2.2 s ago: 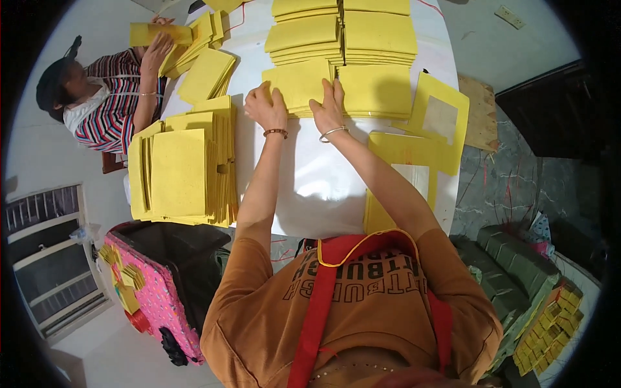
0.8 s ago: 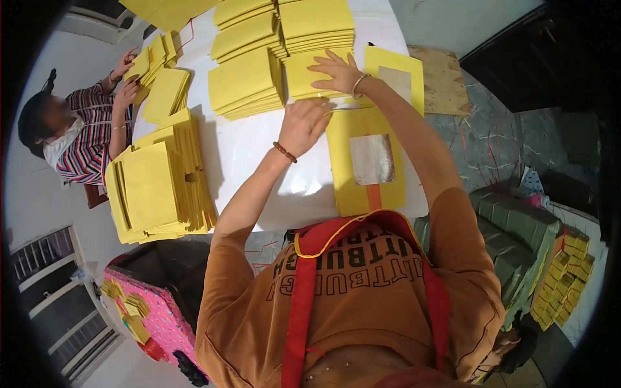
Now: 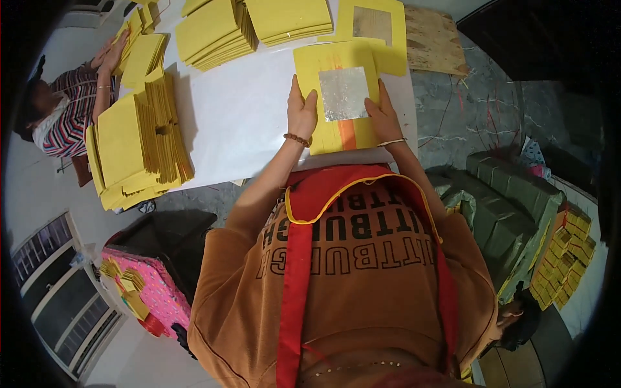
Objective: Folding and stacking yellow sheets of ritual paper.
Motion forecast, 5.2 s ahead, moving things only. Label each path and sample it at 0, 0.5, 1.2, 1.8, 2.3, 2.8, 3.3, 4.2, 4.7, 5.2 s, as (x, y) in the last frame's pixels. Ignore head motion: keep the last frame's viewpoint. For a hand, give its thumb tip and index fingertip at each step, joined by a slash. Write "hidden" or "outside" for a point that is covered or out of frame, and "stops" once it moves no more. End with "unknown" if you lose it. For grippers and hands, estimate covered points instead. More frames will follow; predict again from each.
left hand: (315, 92)/(297, 76) (333, 81)/(338, 78) (320, 80)/(325, 82) (314, 77)/(322, 82) (304, 78)/(315, 79) (310, 78)/(319, 80) (318, 77)/(325, 79) (331, 81)/(330, 80) (337, 81)/(328, 67) (352, 80)/(341, 65)
right hand: (365, 101)/(375, 82) (326, 124)/(343, 82) (368, 95)/(378, 72) (375, 81)/(374, 66) (371, 83)/(368, 67) (364, 84)/(346, 73) (362, 78)/(343, 74) (369, 87)/(345, 87) (360, 94)/(341, 95) (350, 100)/(345, 80)

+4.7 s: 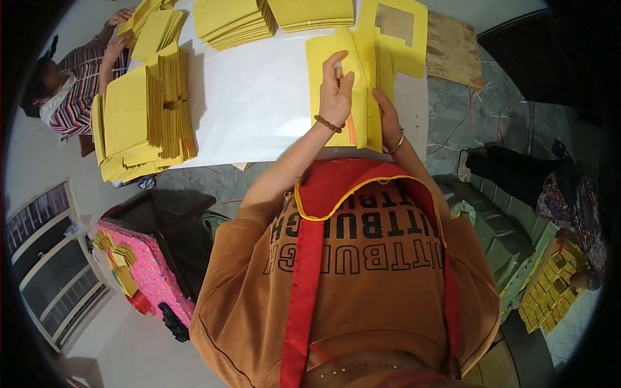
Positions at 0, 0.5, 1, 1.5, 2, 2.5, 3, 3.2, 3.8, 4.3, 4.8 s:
left hand: (354, 75)/(346, 59) (369, 75)/(359, 59) (355, 72)/(356, 61) (371, 79)/(363, 63) (355, 73)/(354, 61) (371, 83)/(364, 65) (354, 74)/(353, 59) (364, 77)/(365, 65) (359, 77)/(360, 71) (371, 82)/(363, 65) (369, 86)/(360, 64)
right hand: (375, 90)/(356, 89) (365, 95)/(362, 74) (364, 96)/(359, 77) (362, 100)/(361, 75) (361, 97)/(355, 80) (351, 106)/(362, 73) (376, 89)/(355, 84) (374, 87)/(359, 75) (382, 87)/(358, 78) stops

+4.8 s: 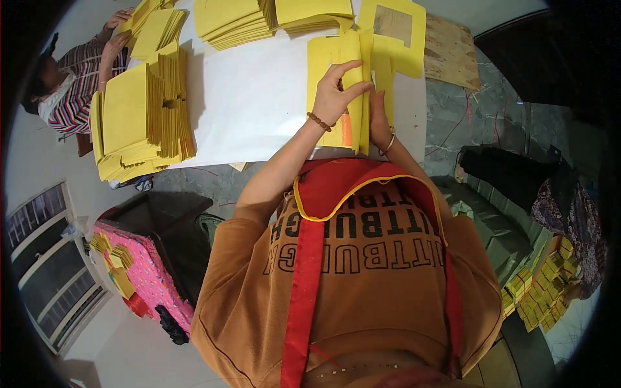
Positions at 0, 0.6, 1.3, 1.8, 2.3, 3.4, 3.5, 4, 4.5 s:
left hand: (367, 86)/(359, 64) (368, 88)/(357, 63) (368, 82)/(360, 63) (365, 83)/(358, 63) (361, 84)/(361, 68) (354, 80)/(352, 63) (355, 80)/(354, 63) (365, 85)/(356, 64) (357, 83)/(354, 69)
right hand: (380, 89)/(357, 75) (383, 89)/(362, 73) (374, 89)/(354, 79) (378, 89)/(358, 75) (362, 92)/(358, 75) (363, 94)/(353, 83) (360, 96)/(352, 85) (357, 98)/(360, 76) (361, 97)/(359, 75)

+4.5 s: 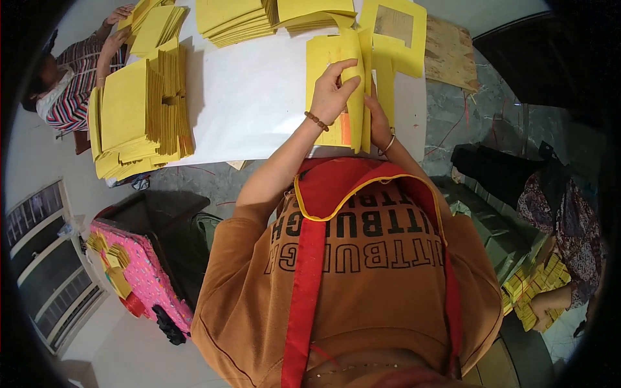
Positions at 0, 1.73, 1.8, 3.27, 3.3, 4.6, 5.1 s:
folded yellow paper bundle with foil inside: (315, 12) (315, 12) (315, 12) (322, 3) (322, 3) (318, 28) (318, 28)
yellow sheets with foil and orange stripe: (355, 97) (347, 93) (348, 93) (355, 86) (355, 86) (351, 114) (357, 76)
left hand: (358, 81)/(356, 68) (292, 71)/(301, 57) (293, 65)/(301, 50) (324, 23)/(319, 1) (322, 22)/(318, 0) (334, 107)/(338, 100) (305, 54)/(319, 46)
right hand: (363, 95)/(360, 74) (369, 95)/(365, 80) (369, 96)/(365, 80) (381, 89)/(374, 74) (382, 89)/(375, 74) (371, 120)/(366, 98) (374, 94)/(372, 91)

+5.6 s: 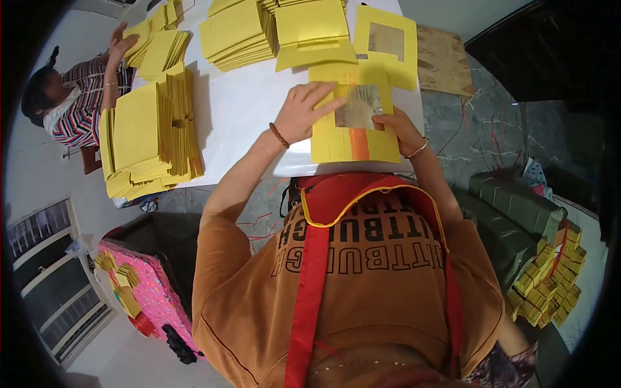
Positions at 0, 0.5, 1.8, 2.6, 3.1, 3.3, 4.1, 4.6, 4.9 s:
folded yellow paper bundle with foil inside: (312, 36) (312, 36) (312, 36) (312, 36) (312, 36) (312, 36) (301, 11) hidden hidden
yellow sheets with foil and orange stripe: (355, 111) (354, 133) (349, 133) (352, 138) (353, 136) (353, 138) (346, 111) (309, 12) (311, 24)
left hand: (316, 113)/(340, 95) (327, 143)/(340, 132) (320, 115)/(310, 111) (361, 143)/(366, 118) (355, 137)/(363, 117) (355, 136)/(367, 120) (343, 128)/(356, 109) (308, 29)/(317, 10) (311, 49)/(322, 28)
right hand: (376, 114)/(375, 116) (385, 145)/(378, 135) (374, 115)/(380, 101) (365, 131)/(370, 110) (362, 137)/(365, 110) (373, 96)/(369, 77) (343, 31)/(344, 30) (341, 32)/(342, 35) (344, 25)/(345, 31)

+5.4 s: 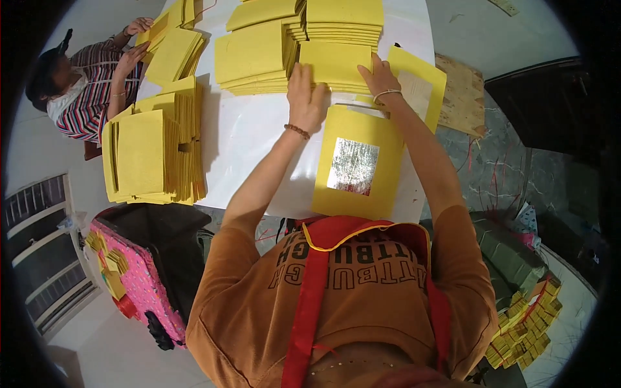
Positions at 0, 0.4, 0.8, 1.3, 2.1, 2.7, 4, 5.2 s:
yellow sheets with silver foil: (354, 165) (354, 165) (354, 165) (354, 165) (354, 165) (358, 178) (365, 191) (371, 196)
left hand: (330, 88)/(318, 67) (319, 82)/(311, 70) (328, 80)/(323, 66) (348, 71)/(348, 51) (353, 66)/(351, 48) (327, 161)/(316, 142) (344, 161)/(352, 149) (357, 146)/(361, 147)
right hand: (359, 68)/(373, 56) (358, 68)/(373, 58) (359, 72)/(371, 59) (358, 70)/(372, 60) (382, 82)/(387, 62) (397, 176)/(401, 163) (394, 173)/(401, 156) (383, 160)/(374, 147)

